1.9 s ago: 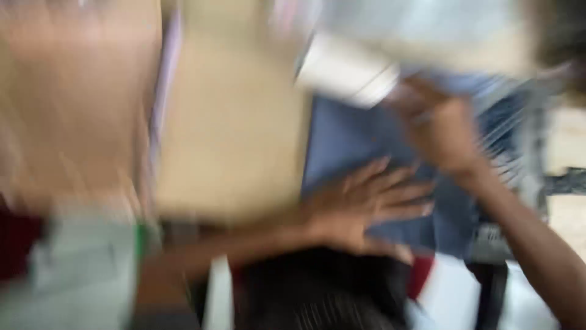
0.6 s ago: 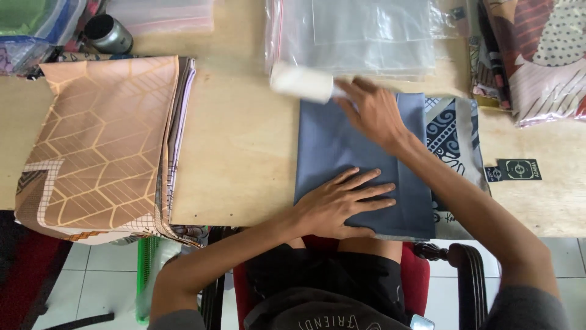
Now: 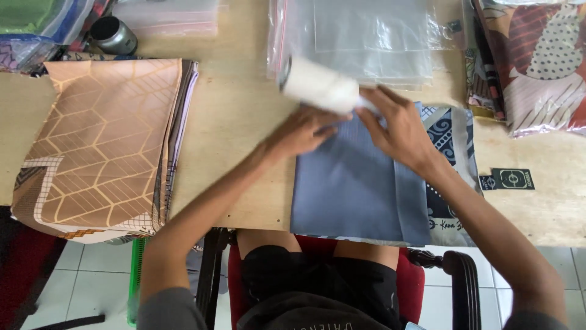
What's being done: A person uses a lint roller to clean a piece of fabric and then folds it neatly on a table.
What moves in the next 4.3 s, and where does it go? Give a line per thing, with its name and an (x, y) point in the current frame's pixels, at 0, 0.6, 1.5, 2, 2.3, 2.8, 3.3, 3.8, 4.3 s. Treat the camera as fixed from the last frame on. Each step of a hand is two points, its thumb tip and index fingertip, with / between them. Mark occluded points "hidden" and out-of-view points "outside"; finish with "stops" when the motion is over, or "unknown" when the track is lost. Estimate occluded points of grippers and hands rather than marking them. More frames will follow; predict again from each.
white lint roller: (327, 89) (365, 227) (386, 116) (348, 78) (323, 144) (315, 85) (281, 141) (250, 131) (314, 133)
folded blue fabric with patterned border: (385, 173) (385, 173) (385, 173) (385, 173) (385, 173) (385, 173) (386, 170) (366, 166) (359, 161)
left hand: (343, 131)/(349, 122) (343, 129)/(355, 112) (396, 246)/(428, 219) (396, 257)/(431, 225) (398, 258)/(432, 225) (390, 263)/(423, 241) (282, 210)/(312, 210) (280, 204)/(286, 206) (360, 248)/(380, 209)
right hand: (354, 111)/(350, 98) (403, 228)/(397, 211) (415, 123)/(412, 117) (373, 88)/(373, 77) (362, 133)/(351, 127) (339, 93)/(343, 80) (322, 119)/(295, 116) (286, 117)/(270, 113) (348, 140)/(337, 121)

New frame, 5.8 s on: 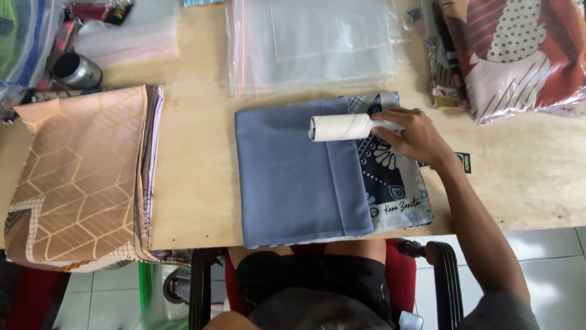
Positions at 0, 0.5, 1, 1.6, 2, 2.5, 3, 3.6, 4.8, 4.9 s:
white lint roller: (347, 126) (344, 124) (343, 117) (344, 141) (352, 101) (334, 106) (363, 114) (375, 229) (395, 204) (430, 193)
right hand: (375, 126)/(368, 117) (371, 126)/(367, 117) (370, 123)/(367, 115) (371, 138)/(363, 130) (376, 110)/(372, 100) (360, 114)/(359, 102) (385, 128)/(385, 117) (408, 230)/(403, 216) (409, 263)/(396, 244) (426, 247)/(419, 229)

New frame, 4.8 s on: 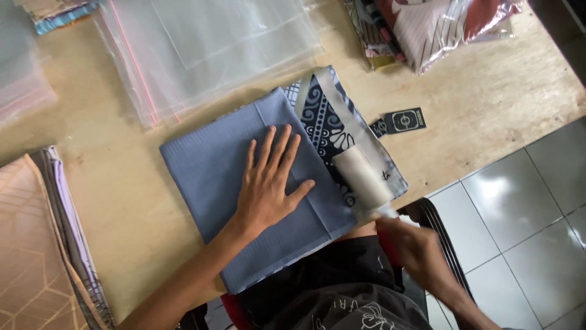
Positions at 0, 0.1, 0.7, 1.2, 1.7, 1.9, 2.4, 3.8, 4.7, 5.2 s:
white lint roller: (365, 182) (396, 159) (331, 81) (334, 83) (322, 93) (343, 66) (345, 64) (381, 138) (362, 186) (357, 193)
left hand: (315, 179)/(298, 134) (312, 177)/(297, 134) (290, 145)/(273, 99) stops
right hand: (397, 235)/(380, 221) (408, 214)/(396, 199) (348, 122)/(338, 125) (349, 125)/(343, 126) (339, 131)/(331, 130) (353, 115)/(343, 118) (352, 112)/(345, 113) (395, 192)/(385, 187) (379, 244)/(371, 232) (387, 246)/(369, 236)

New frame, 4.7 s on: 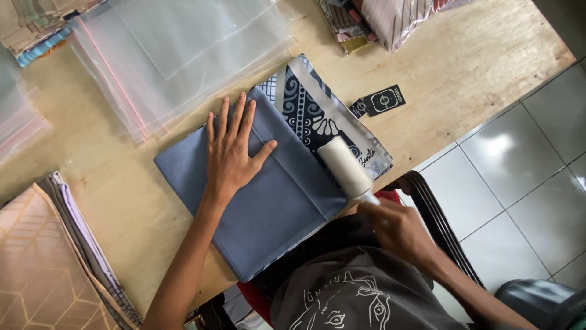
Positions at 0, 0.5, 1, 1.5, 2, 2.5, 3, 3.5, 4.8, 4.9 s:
white lint roller: (348, 171) (343, 179) (303, 115) (304, 64) (299, 59) (299, 64) (335, 97) (388, 130) (350, 168) (366, 154)
left hand: (277, 143)/(254, 103) (277, 143)/(253, 101) (276, 143)/(252, 103) (275, 143)/(251, 103) (274, 143)/(251, 104) (275, 143)/(252, 104) (317, 192)/(312, 156) (337, 246)/(358, 218) (330, 213)/(327, 203) (328, 213)/(327, 203)
right hand: (369, 223)/(361, 213) (375, 224)/(359, 217) (329, 159)/(317, 157) (321, 113)/(309, 116) (316, 110)/(305, 112) (319, 112)/(308, 116) (353, 143)/(344, 147) (398, 183)/(390, 177) (379, 209)/(366, 204) (390, 197)/(375, 189)

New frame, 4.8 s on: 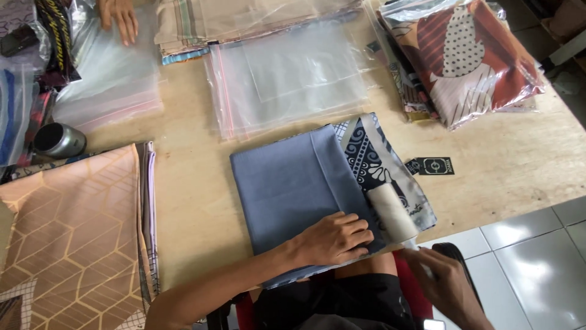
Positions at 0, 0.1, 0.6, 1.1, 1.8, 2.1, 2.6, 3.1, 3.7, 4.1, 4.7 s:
white lint roller: (394, 216) (411, 208) (355, 145) (349, 137) (384, 138) (373, 165) (394, 184) (398, 210) (404, 218) (427, 192) (331, 138)
left hand: (367, 250)/(367, 240) (366, 249)/(368, 238) (335, 189)/(327, 149) (336, 191)/(327, 150) (336, 191)/(327, 150) (336, 191)/(327, 150) (337, 190)/(328, 149) (337, 190)/(329, 148) (336, 189)/(329, 147) (361, 223)/(362, 190) (377, 277)/(392, 232)
right hand: (414, 263)/(402, 254) (428, 255)/(414, 243) (371, 178)/(362, 179) (363, 166)/(354, 168) (395, 171)/(385, 170) (393, 204)/(377, 203) (405, 231)/(392, 226) (410, 254)/(398, 246) (418, 262)/(407, 254) (447, 237)/(459, 230) (357, 139)/(351, 131)

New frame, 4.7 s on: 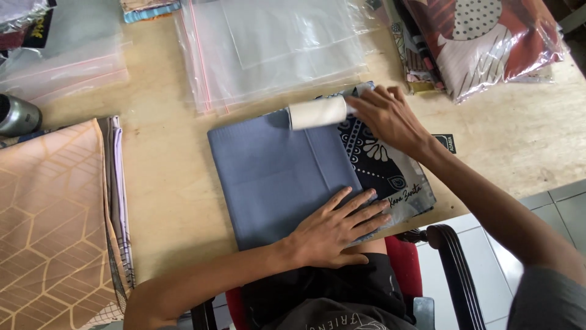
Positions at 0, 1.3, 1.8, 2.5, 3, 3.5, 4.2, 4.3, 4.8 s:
white lint roller: (324, 112) (292, 130) (238, 191) (355, 155) (310, 99) (233, 161) (235, 204) (239, 207) (324, 250)
left hand: (372, 265)/(390, 217) (354, 212)/(365, 192) (262, 130)/(269, 126) (339, 203)/(343, 172) (367, 268)/(384, 229) (325, 282)/(330, 228) (227, 142)/(242, 141) (245, 146)/(252, 139) (263, 158)/(263, 149)
right hand: (354, 113)/(347, 104) (327, 133)/(317, 121) (273, 181)/(263, 174) (390, 165)/(378, 153) (340, 103)/(335, 92) (265, 155)/(257, 146) (271, 186)/(261, 172) (273, 197)/(263, 188) (358, 227)/(349, 223)

